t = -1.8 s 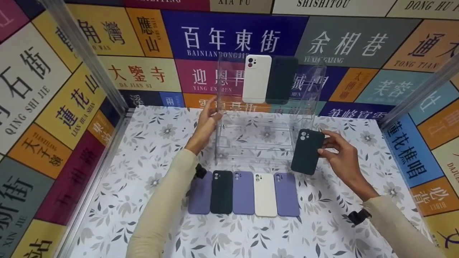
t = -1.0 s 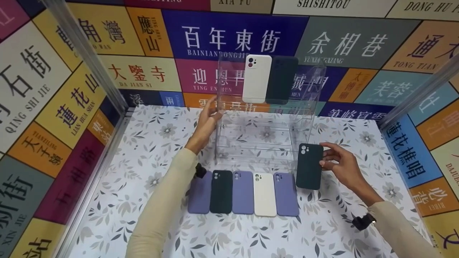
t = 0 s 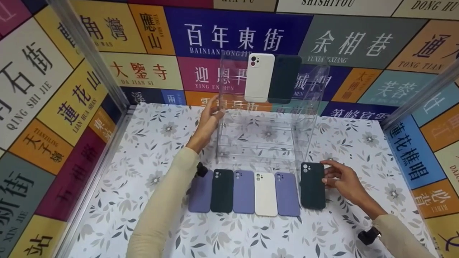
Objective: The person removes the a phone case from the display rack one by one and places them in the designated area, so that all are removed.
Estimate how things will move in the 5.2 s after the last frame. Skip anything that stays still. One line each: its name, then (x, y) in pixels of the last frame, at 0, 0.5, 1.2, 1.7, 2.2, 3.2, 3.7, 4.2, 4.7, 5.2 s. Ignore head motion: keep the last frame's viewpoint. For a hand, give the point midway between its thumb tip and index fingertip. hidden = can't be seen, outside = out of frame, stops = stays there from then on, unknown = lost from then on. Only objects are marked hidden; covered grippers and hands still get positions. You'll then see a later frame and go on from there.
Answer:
dark green phone case: (313, 186) (312, 190) (310, 193) (307, 193) stops
right hand: (325, 168) (324, 171) (321, 175) (318, 177) (316, 177) (333, 153) (339, 140) (340, 129) (334, 117) (326, 106)

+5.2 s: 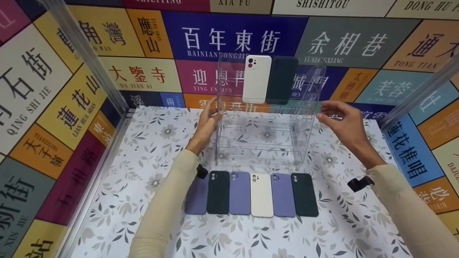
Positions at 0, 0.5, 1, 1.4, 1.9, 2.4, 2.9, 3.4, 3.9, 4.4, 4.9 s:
dark green phone case: (282, 80) (282, 80) (282, 80) (282, 80) (282, 80) (282, 80) (282, 80) (283, 83) (297, 75) (301, 90) (302, 104)
right hand: (323, 106) (316, 97) (311, 91) (305, 84) (300, 74) (301, 65) (298, 64) (301, 66) (318, 61) (323, 74) (322, 88)

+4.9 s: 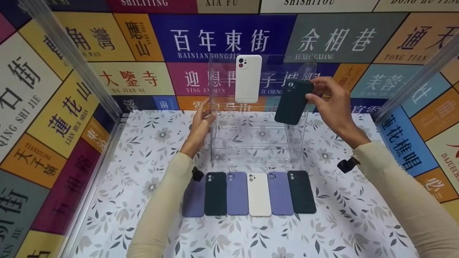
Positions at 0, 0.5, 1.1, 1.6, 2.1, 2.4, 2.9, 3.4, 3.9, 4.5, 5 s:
dark green phone case: (294, 102) (297, 115) (300, 129) (304, 140) (309, 149) (312, 154) (314, 164) (320, 171) (324, 178) (324, 183) (321, 186)
right hand: (313, 85) (316, 97) (317, 112) (321, 123) (325, 131) (327, 136) (329, 146) (334, 153) (336, 157) (336, 162) (331, 165)

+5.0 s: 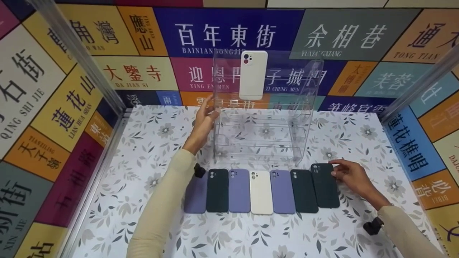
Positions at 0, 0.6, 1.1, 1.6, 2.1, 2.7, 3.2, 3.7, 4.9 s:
right hand: (335, 164) (334, 168) (334, 170) (333, 170) (332, 171) (336, 160) (344, 135) (353, 113) (324, 82)

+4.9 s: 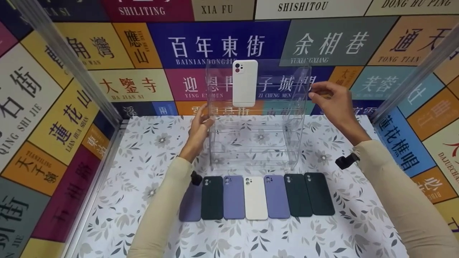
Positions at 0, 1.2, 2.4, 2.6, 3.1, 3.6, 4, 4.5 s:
white phone case: (245, 83) (245, 83) (245, 83) (245, 84) (247, 85) (258, 79) (271, 85) (280, 100)
right hand: (313, 88) (273, 78) (259, 66) (259, 68) (261, 70) (274, 67) (289, 74) (298, 88)

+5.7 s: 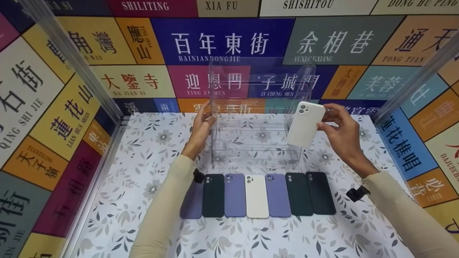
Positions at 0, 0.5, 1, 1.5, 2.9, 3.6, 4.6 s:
white phone case: (306, 124) (311, 135) (321, 145) (333, 155) (347, 190) (342, 192) (342, 193)
right hand: (325, 112) (329, 121) (338, 130) (349, 140) (354, 170) (350, 174) (348, 171)

